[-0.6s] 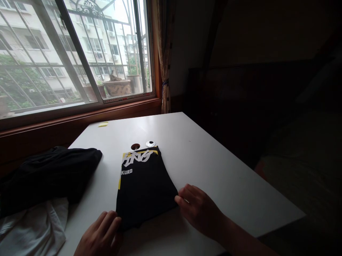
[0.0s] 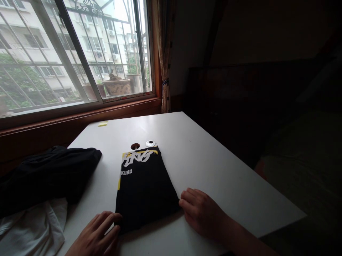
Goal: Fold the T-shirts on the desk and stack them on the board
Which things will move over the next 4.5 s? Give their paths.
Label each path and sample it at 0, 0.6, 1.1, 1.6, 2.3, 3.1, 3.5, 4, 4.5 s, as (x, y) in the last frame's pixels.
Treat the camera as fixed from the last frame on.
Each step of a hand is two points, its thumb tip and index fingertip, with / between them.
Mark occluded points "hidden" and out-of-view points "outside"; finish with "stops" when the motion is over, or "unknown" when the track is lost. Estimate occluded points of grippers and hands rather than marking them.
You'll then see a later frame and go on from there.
left hand: (115, 232)/(120, 235) (135, 199)/(138, 181) (125, 201)/(125, 182) (119, 196)/(123, 182) (111, 199)/(125, 193) (117, 194)/(122, 183) (113, 190)/(117, 184) (123, 202)/(120, 209) (126, 211)/(127, 210)
right hand: (190, 209)/(184, 211) (155, 191)/(150, 176) (166, 187)/(163, 172) (180, 175)/(174, 165) (166, 205)/(164, 202) (175, 185)/(172, 186) (171, 206)/(171, 206) (178, 185)/(173, 182) (187, 194)/(183, 192)

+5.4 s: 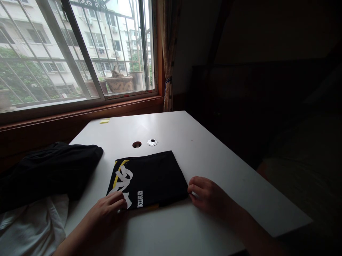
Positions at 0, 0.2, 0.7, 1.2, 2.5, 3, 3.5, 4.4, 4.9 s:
black T-shirt with yellow and white KURO print: (149, 180) (148, 180) (150, 183) (150, 186) (149, 189) (178, 171) (181, 167) (201, 156) (191, 160)
left hand: (126, 209)/(127, 210) (124, 208)/(124, 214) (126, 211)/(128, 217) (126, 224)/(126, 230) (122, 170)/(120, 160) (120, 168)/(119, 161) (122, 171)/(123, 165) (123, 173)/(125, 165) (123, 174)/(125, 164)
right hand: (195, 193)/(191, 196) (195, 192)/(191, 194) (197, 201)/(194, 204) (200, 203)/(198, 205) (168, 165)/(168, 155) (198, 157)/(191, 148) (158, 194)/(151, 181) (186, 163)/(187, 165) (172, 171)/(170, 170)

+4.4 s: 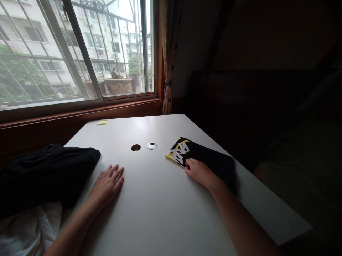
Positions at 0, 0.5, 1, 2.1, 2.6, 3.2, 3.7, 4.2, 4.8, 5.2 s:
black T-shirt with yellow and white KURO print: (202, 161) (195, 164) (198, 167) (243, 174) (236, 173) (236, 172) (231, 171) stops
black Nike T-shirt: (46, 176) (46, 176) (46, 176) (46, 176) (46, 176) (46, 176) (46, 176) (46, 176) (54, 172) (120, 173)
left hand: (121, 178)/(123, 169) (121, 178)/(123, 169) (122, 179)/(123, 169) (122, 179)/(123, 169) (121, 179)/(123, 169) (122, 179)/(124, 169) (122, 179)/(124, 169) (104, 169)/(108, 159) (71, 169)/(68, 165) (130, 187)/(134, 187)
right hand: (187, 168)/(188, 169) (173, 177)/(171, 175) (166, 175)/(162, 164) (182, 162)/(178, 154) (186, 162)/(186, 155) (191, 161)/(190, 153) (181, 163)/(181, 155) (179, 163)/(174, 156) (178, 166)/(173, 164) (175, 168)/(171, 166)

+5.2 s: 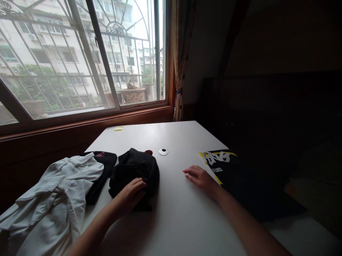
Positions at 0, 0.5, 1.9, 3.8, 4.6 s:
black Nike T-shirt: (135, 176) (160, 178) (165, 215) (163, 216) (159, 184)
left hand: (144, 191)/(147, 190) (150, 207)/(163, 185) (140, 185)/(133, 197) (113, 196)/(121, 178) (99, 165)/(96, 156)
right hand: (187, 176)/(183, 173) (181, 179)/(177, 178) (185, 183)/(193, 188) (217, 180)/(207, 168) (212, 155)/(210, 148)

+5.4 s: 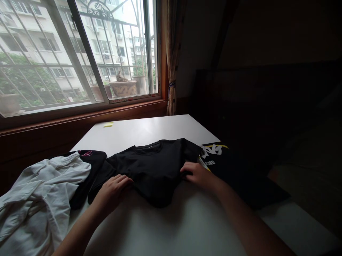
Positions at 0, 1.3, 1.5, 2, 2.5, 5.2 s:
black Nike T-shirt: (152, 169) (150, 166) (151, 165) (157, 187) (159, 212) (159, 212)
left hand: (131, 185)/(133, 185) (143, 196)/(148, 194) (134, 186)/(138, 185) (84, 181)/(98, 185) (119, 181)/(125, 184) unknown
right hand: (184, 177)/(179, 175) (195, 154)/(194, 144) (200, 151)/(200, 145) (225, 149)/(224, 148) (190, 169)/(190, 172) (213, 226)/(208, 224)

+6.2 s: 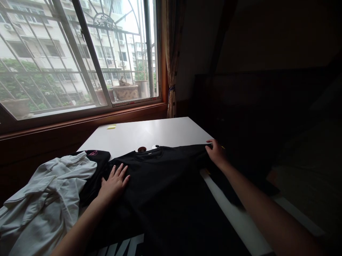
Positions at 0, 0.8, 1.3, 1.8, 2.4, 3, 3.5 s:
left hand: (128, 176)/(128, 166) (137, 168)/(132, 160) (135, 168)/(133, 158) (138, 170)/(137, 161) unknown
right hand: (207, 147)/(206, 142) (189, 157)/(189, 152) (198, 155)/(202, 154) (209, 141)/(209, 136) (202, 153)/(199, 148) (210, 164)/(215, 166) (210, 167)/(211, 161)

